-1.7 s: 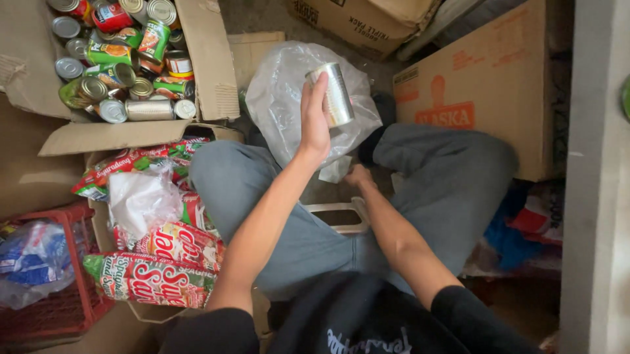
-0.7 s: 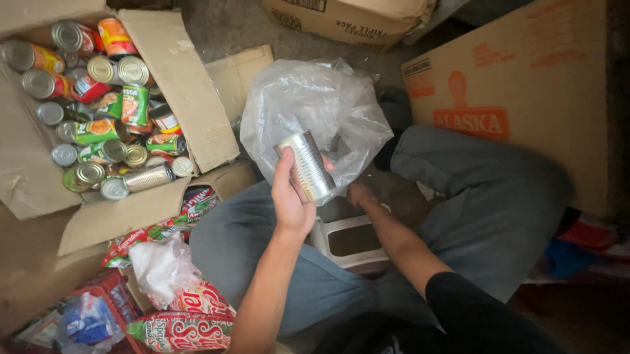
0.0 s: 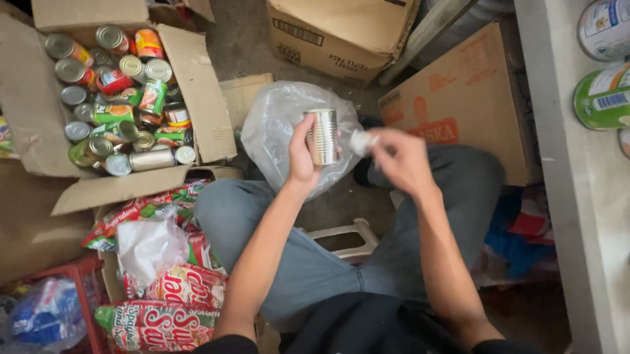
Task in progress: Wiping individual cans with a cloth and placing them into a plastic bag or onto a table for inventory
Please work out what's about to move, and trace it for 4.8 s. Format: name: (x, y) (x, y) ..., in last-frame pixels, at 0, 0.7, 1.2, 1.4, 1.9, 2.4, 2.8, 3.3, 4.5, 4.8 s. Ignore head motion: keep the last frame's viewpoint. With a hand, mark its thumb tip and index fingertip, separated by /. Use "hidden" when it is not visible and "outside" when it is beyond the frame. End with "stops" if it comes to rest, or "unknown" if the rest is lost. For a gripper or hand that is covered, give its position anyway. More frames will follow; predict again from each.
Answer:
unlabeled silver can: (323, 137) (332, 155) (322, 144) (318, 145) (327, 143) (330, 143) (332, 150) (372, 167) outside outside
small white cloth: (362, 143) (338, 146) (325, 149) (324, 140) (331, 147) (334, 150) (344, 150) hidden (459, 230) (464, 231)
left hand: (305, 113)/(325, 118) (338, 131)/(341, 137) (318, 130)/(331, 137) (320, 131)/(325, 132) (326, 130)/(323, 131) (321, 125)/(327, 131) (339, 128)/(341, 134) (379, 175)/(382, 122) outside outside
right hand: (373, 149)/(367, 140) (316, 192)/(339, 143) (297, 204)/(322, 153) (298, 192)/(323, 143) (304, 195)/(332, 144) (304, 203)/(333, 151) (313, 200)/(344, 152) (355, 186)/(355, 165) (474, 224)/(459, 234) (480, 225)/(463, 232)

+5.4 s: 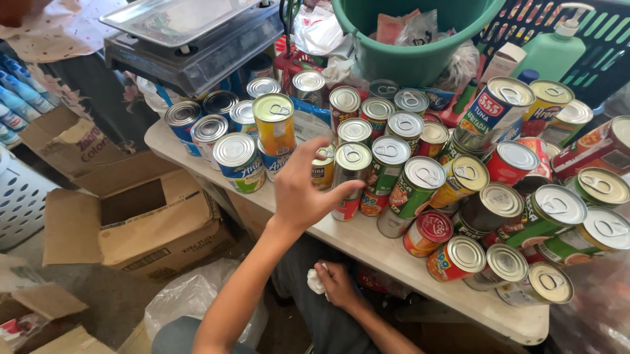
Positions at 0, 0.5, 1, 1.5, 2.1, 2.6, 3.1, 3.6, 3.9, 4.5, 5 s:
small white cloth: (316, 280) (316, 283) (244, 286) (208, 310) hidden hidden hidden hidden hidden hidden hidden
large clear plastic bag: (200, 300) (200, 300) (200, 300) (174, 319) (192, 331) (137, 336) (137, 339) (138, 333) (140, 331) (167, 344) (126, 327)
left hand: (361, 182)/(329, 140) (232, 254)/(214, 254) (202, 340)/(163, 348) (134, 350)/(126, 345) outside outside outside outside outside outside (87, 329)/(93, 334)
right hand: (318, 267)/(321, 281) (316, 276)/(318, 284) (238, 294)/(247, 286) (212, 306)/(195, 299) (207, 321)/(217, 312) (171, 340)/(172, 333) outside/(182, 349) outside outside/(205, 350) (203, 353)/(212, 333) (204, 289)/(217, 270)

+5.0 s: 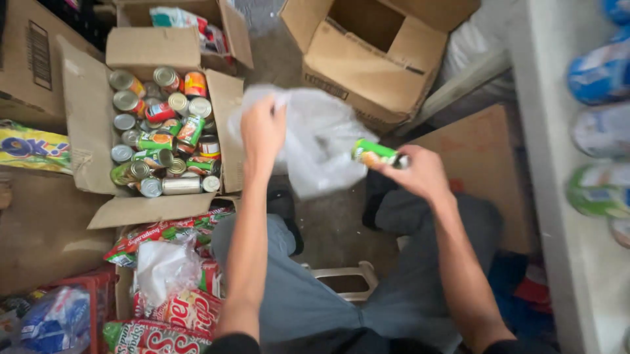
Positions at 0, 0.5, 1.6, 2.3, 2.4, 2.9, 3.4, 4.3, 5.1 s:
small white cloth: hidden (435, 193) (381, 209) (364, 216) (375, 178) (352, 195) (344, 196) (343, 209) (341, 191)
large clear plastic bag: (307, 138) (313, 144) (282, 200) stops
green and orange labeled can: (377, 155) (404, 192) (361, 193) (346, 197) (346, 195) (330, 184) (341, 189) (343, 186) (339, 190)
left hand: (282, 106)/(279, 114) (346, 150)/(330, 130) (375, 202)/(370, 181) (350, 202)/(356, 183) (355, 204)/(346, 181) (310, 170)/(339, 173) (326, 174)/(343, 174) (335, 166)/(342, 168) (332, 168)/(342, 168)
right hand: (381, 169)/(396, 159) (411, 199)/(426, 185) (382, 206)/(383, 203) (366, 206)/(366, 204) (383, 174)/(382, 174) (356, 198)/(361, 197) (340, 205)/(344, 209) (344, 215)/(340, 211) (342, 195)/(347, 202)

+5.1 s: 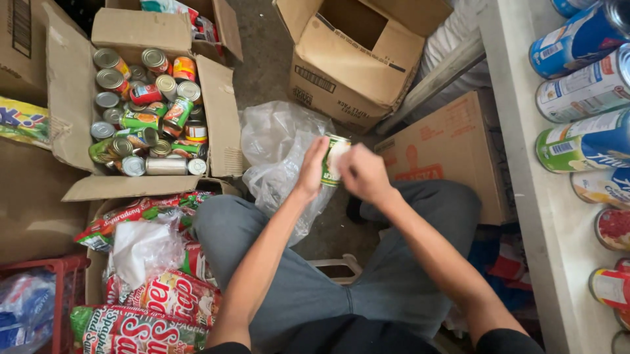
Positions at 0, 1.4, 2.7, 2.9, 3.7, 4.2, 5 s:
small white cloth: (338, 157) (335, 162) (339, 171) (356, 131) (346, 186) (375, 172) (444, 166)
green and orange labeled can: (334, 160) (327, 157) (330, 163) (333, 164) (332, 166) (357, 159) (409, 162)
left hand: (329, 138)/(337, 141) (315, 134)/(334, 139) (326, 139)/(332, 150) (325, 138)/(336, 150) (319, 144)/(328, 159) (351, 134)/(357, 142) (423, 174)/(418, 146)
right hand: (338, 161)/(343, 168) (334, 166)/(333, 161) (338, 173)/(345, 175) (357, 143)/(358, 138) (343, 190)/(343, 188) (368, 180)/(372, 178) (444, 169)/(448, 164)

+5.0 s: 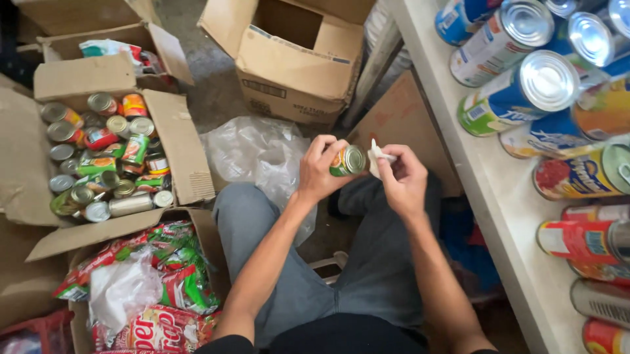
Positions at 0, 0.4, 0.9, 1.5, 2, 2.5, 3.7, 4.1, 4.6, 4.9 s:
small white cloth: (377, 158) (345, 184) (331, 155) (278, 182) (282, 180) (279, 175) (287, 174) (293, 173) (282, 165) (282, 174)
green and orange labeled can: (345, 161) (322, 172) (308, 166) (273, 160) (268, 159) (267, 158) (266, 159) (266, 161) (276, 158) (278, 164)
left hand: (361, 169)/(347, 145) (334, 177)/(327, 158) (328, 176)/(307, 153) (246, 147)/(274, 149) (253, 145)/(270, 153) (258, 145)/(271, 155) (254, 145)/(267, 153) (248, 143)/(266, 152) (262, 144)/(287, 151) (266, 150)/(283, 159)
right hand: (377, 161)/(380, 155) (341, 182)/(342, 177) (331, 152)/(330, 146) (278, 179)/(276, 175) (288, 172)/(289, 175) (281, 171)/(279, 163) (284, 176)/(285, 168) (300, 167)/(295, 161) (279, 171)/(282, 159) (279, 179)/(279, 175)

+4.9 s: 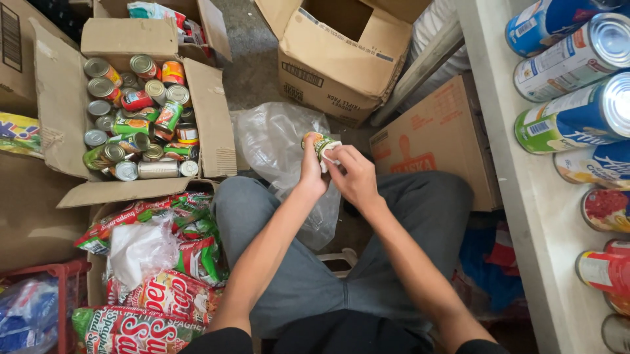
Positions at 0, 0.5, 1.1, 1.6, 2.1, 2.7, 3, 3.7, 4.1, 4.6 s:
small white cloth: (329, 155) (338, 148) (338, 153) (349, 160) (348, 193) (353, 193) (359, 195) (369, 196) stops
green and orange labeled can: (319, 146) (320, 139) (319, 140) (333, 144) (337, 150) (352, 158) (382, 148) outside outside outside
left hand: (311, 129)/(323, 142) (315, 125)/(324, 140) (317, 126)/(323, 139) (325, 130)/(331, 120) (339, 131)/(338, 124) (358, 139)/(348, 141) (386, 156)/(377, 134) outside outside outside
right hand: (325, 160)/(326, 156) (335, 153)/(338, 150) (336, 160)/(336, 152) (347, 168)/(349, 164) (348, 193)/(351, 191) (353, 191)/(355, 189) (359, 193)/(360, 189) (369, 197)/(371, 191) stops

